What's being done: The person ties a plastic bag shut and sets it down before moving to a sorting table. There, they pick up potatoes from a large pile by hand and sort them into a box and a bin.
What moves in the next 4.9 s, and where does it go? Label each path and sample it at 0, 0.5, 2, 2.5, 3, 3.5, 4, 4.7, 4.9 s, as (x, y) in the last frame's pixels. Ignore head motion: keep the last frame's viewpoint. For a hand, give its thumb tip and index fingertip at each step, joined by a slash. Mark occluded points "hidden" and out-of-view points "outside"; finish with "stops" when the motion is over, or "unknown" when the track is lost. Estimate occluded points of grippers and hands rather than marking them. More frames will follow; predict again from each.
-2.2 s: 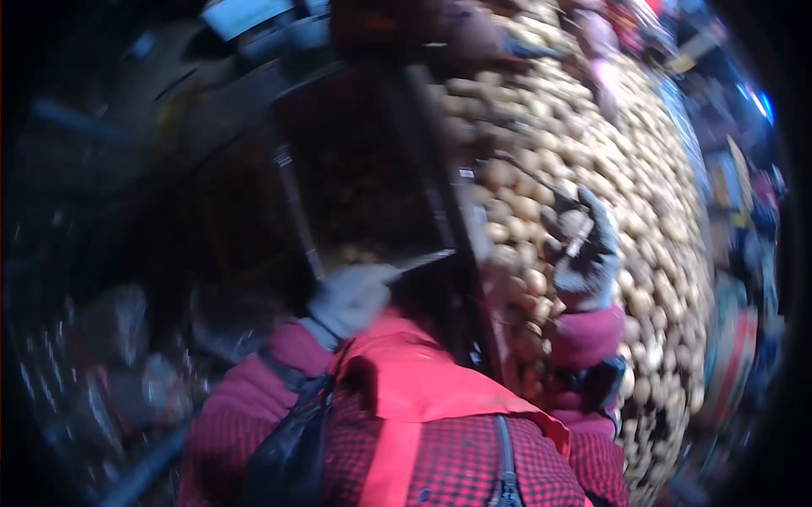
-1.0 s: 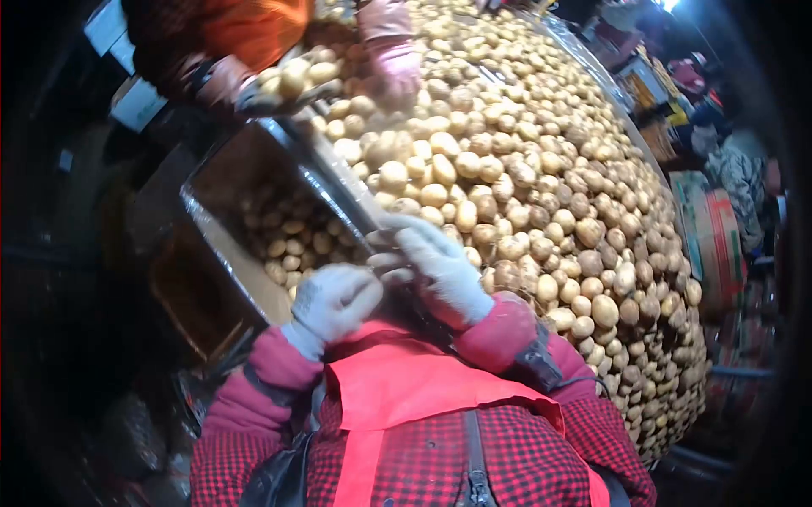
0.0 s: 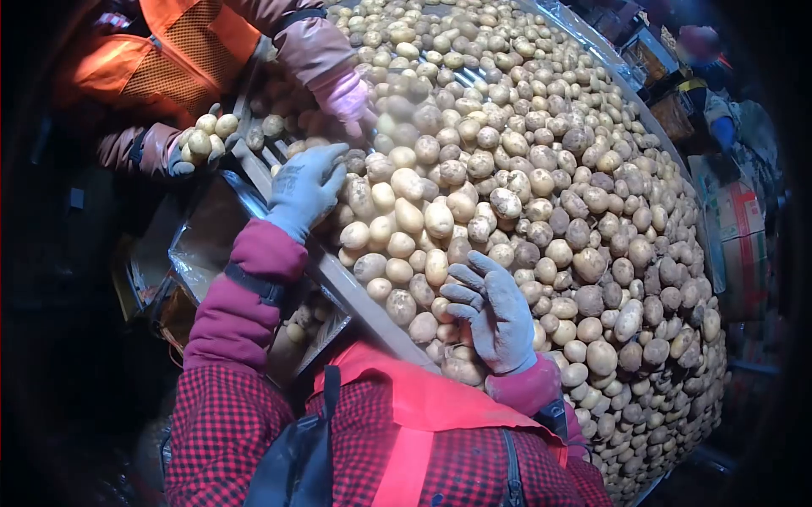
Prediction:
small oval potato: hidden hidden (538, 233) hidden hidden hidden (511, 245) (500, 250) (497, 251)
left hand: (341, 169)/(344, 147) (358, 159)/(368, 151) (544, 220)/(548, 197) (520, 268)/(541, 230) (537, 267)/(537, 238) (522, 234)/(531, 225) (508, 263)/(504, 225) (511, 246)/(517, 225) (496, 213)/(507, 215)
right hand: (500, 276)/(472, 255) (501, 270)/(471, 250) (559, 239)/(525, 228) (539, 236)/(502, 238) (544, 237)/(507, 256) (521, 252)/(505, 241) (512, 258)/(521, 212) (507, 254)/(491, 246) (502, 262)/(501, 228)

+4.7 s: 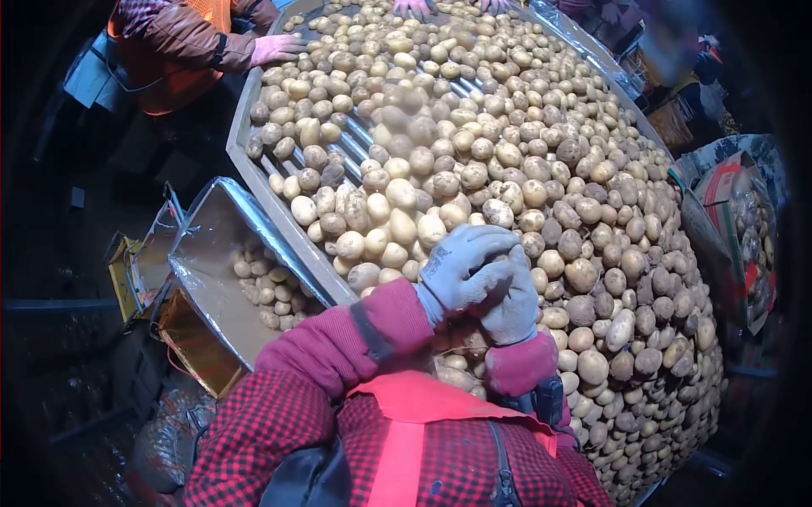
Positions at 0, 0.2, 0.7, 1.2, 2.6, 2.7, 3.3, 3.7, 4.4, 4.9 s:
left hand: (501, 258)/(507, 237) (486, 226)/(498, 228) (343, 174)/(343, 161) (334, 180)/(338, 174) (489, 278)/(500, 230) (488, 281)/(502, 234) (509, 281)/(519, 252) (520, 256)/(529, 247) (497, 289)/(515, 234) (499, 281)/(506, 243)
right hand: (498, 265)/(482, 258) (491, 274)/(491, 241) (503, 253)/(505, 232) (495, 256)/(508, 231) (509, 260)/(502, 229) (506, 260)/(495, 235) (494, 267)/(482, 257) (521, 258)/(508, 250) (507, 255)/(504, 228) (515, 257)/(492, 234)

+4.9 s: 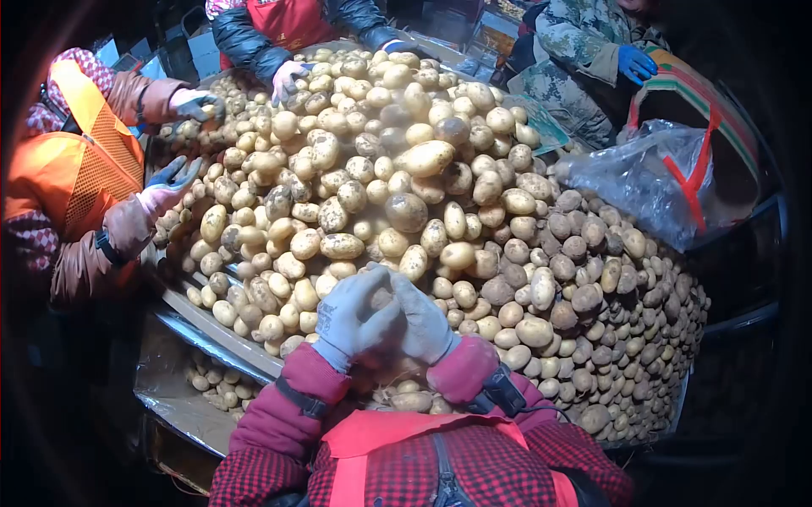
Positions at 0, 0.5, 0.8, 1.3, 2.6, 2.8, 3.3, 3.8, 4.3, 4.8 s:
small oval potato: (381, 299) (394, 294) (402, 291) (415, 285) (388, 300) (384, 301) (380, 310) (385, 304) stops
large brownish potato: (406, 212) (406, 212) (406, 212) (406, 212) (285, 285) (256, 324) (224, 458) hidden hidden hidden
large yellow potato: hidden hidden hidden hidden (213, 222) (213, 222) (213, 222) (213, 222) (213, 222) (198, 208)
left hand: (394, 306)/(385, 272) (386, 294)/(393, 273) (397, 287)/(400, 251) (416, 225)/(405, 190) (298, 298)/(271, 266) (268, 338)/(225, 315) (227, 465)/(204, 467) outside (240, 334)/(224, 313) (226, 215)/(208, 200)
right hand: (398, 280)/(373, 269) (403, 280)/(387, 255) (409, 280)/(399, 251) (438, 264)/(407, 254) (388, 298)/(375, 266) (387, 300)/(374, 271) (375, 311)/(365, 278) (384, 304)/(372, 275) (382, 311)/(369, 273) (397, 280)/(375, 266)

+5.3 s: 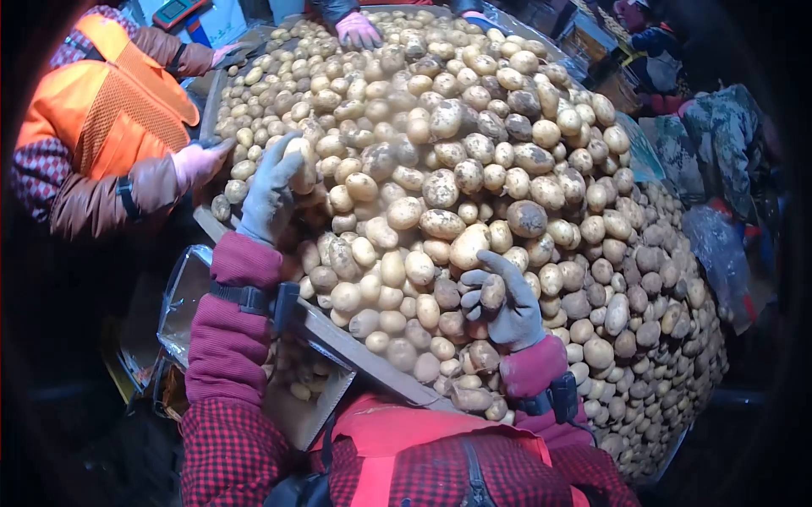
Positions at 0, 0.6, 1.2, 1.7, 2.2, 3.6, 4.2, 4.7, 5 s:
large yellow potato: (301, 165) (371, 176) (312, 266) (317, 315) (273, 412) hidden hidden hidden hidden
oblong yellow potato: (469, 246) (469, 246) (453, 253) (437, 260) hidden hidden hidden hidden hidden
mud-patched pale potato: hidden hidden hidden hidden hidden hidden hidden (410, 187) (413, 241)
large dark muddy potato: (527, 218) (527, 218) (527, 218) (527, 218) (527, 218) (527, 218) (527, 218) (517, 207) (514, 208)
left hand: (300, 152)/(305, 135) (392, 186)/(386, 162) (327, 276)/(309, 239) (339, 354)/(326, 276) (286, 441)/(266, 393) (352, 277)/(349, 238) (455, 201)/(437, 173) (414, 220)/(415, 169) (429, 245)/(431, 217)
right hand: (497, 283)/(483, 256) (510, 272)/(476, 260) (456, 271)/(462, 224) (419, 260)/(424, 243) (278, 383)/(273, 371) (400, 332)/(386, 309) (538, 252)/(554, 224) (505, 223)/(530, 184) (500, 219)/(524, 188)

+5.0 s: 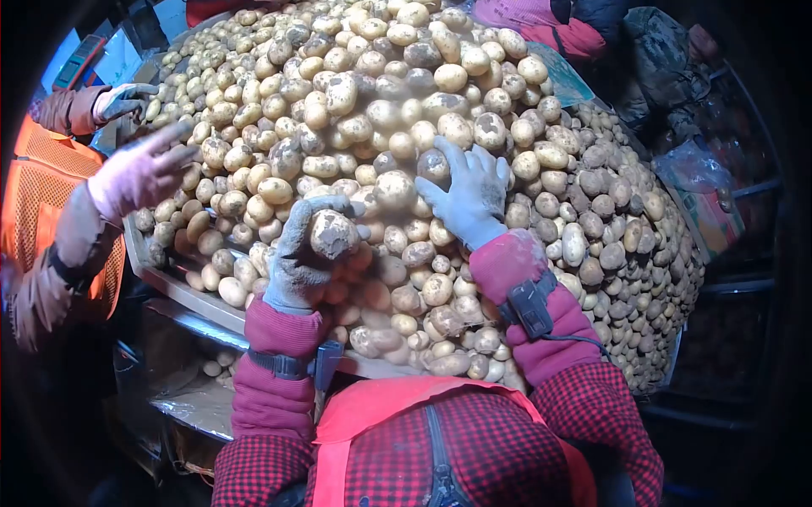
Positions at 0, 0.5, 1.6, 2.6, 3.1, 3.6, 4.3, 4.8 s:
mud-patched pale potato: (332, 234) (359, 311) (239, 414) hidden hidden hidden hidden hidden
large dark muddy potato: (434, 166) (393, 240) (220, 366) hidden hidden hidden hidden hidden
round pale potato: hidden hidden hidden hidden hidden hidden (465, 198) (452, 238)
left hand: (349, 234)/(344, 204) (342, 267)/(378, 249) (200, 399)/(217, 349) (194, 371)/(177, 356) (370, 225)/(365, 177) (319, 234)/(309, 204) (302, 239)/(287, 204) (298, 249)/(287, 209)
right hand: (422, 182)/(439, 144) (389, 273)/(383, 199) (319, 292)/(313, 261) (354, 318)/(350, 307) (406, 219)/(409, 174) (470, 218)/(472, 183) (477, 197)/(483, 164) (444, 270)/(471, 251)

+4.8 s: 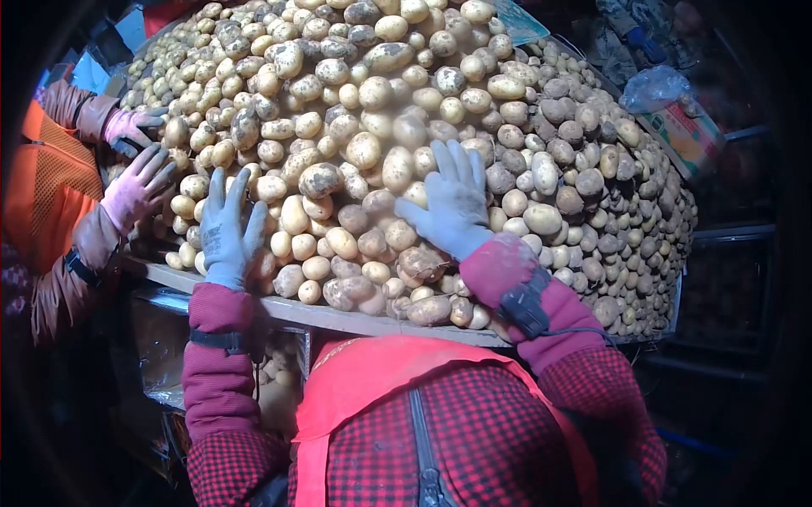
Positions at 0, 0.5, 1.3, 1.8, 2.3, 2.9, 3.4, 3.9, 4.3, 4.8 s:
round pale potato: (400, 165) (378, 217) (207, 445) (199, 453) hidden hidden hidden hidden hidden hidden
left hand: (260, 207)/(246, 170) (292, 249)/(249, 204) (208, 446)/(206, 438) (189, 458)/(197, 445) (150, 414)/(137, 408) (243, 154)/(225, 113) (296, 175)/(292, 148) (244, 74)/(232, 54) (265, 28)/(251, 21) (241, 77)/(232, 64)
right hand: (405, 207)/(432, 185) (377, 225)/(352, 205) (276, 263)/(269, 248) (274, 262)/(266, 252) (279, 262)/(271, 250) (333, 193)/(315, 176) (331, 202)/(310, 191) (333, 204)/(312, 194) (335, 208)/(312, 204) (331, 201)/(310, 197)

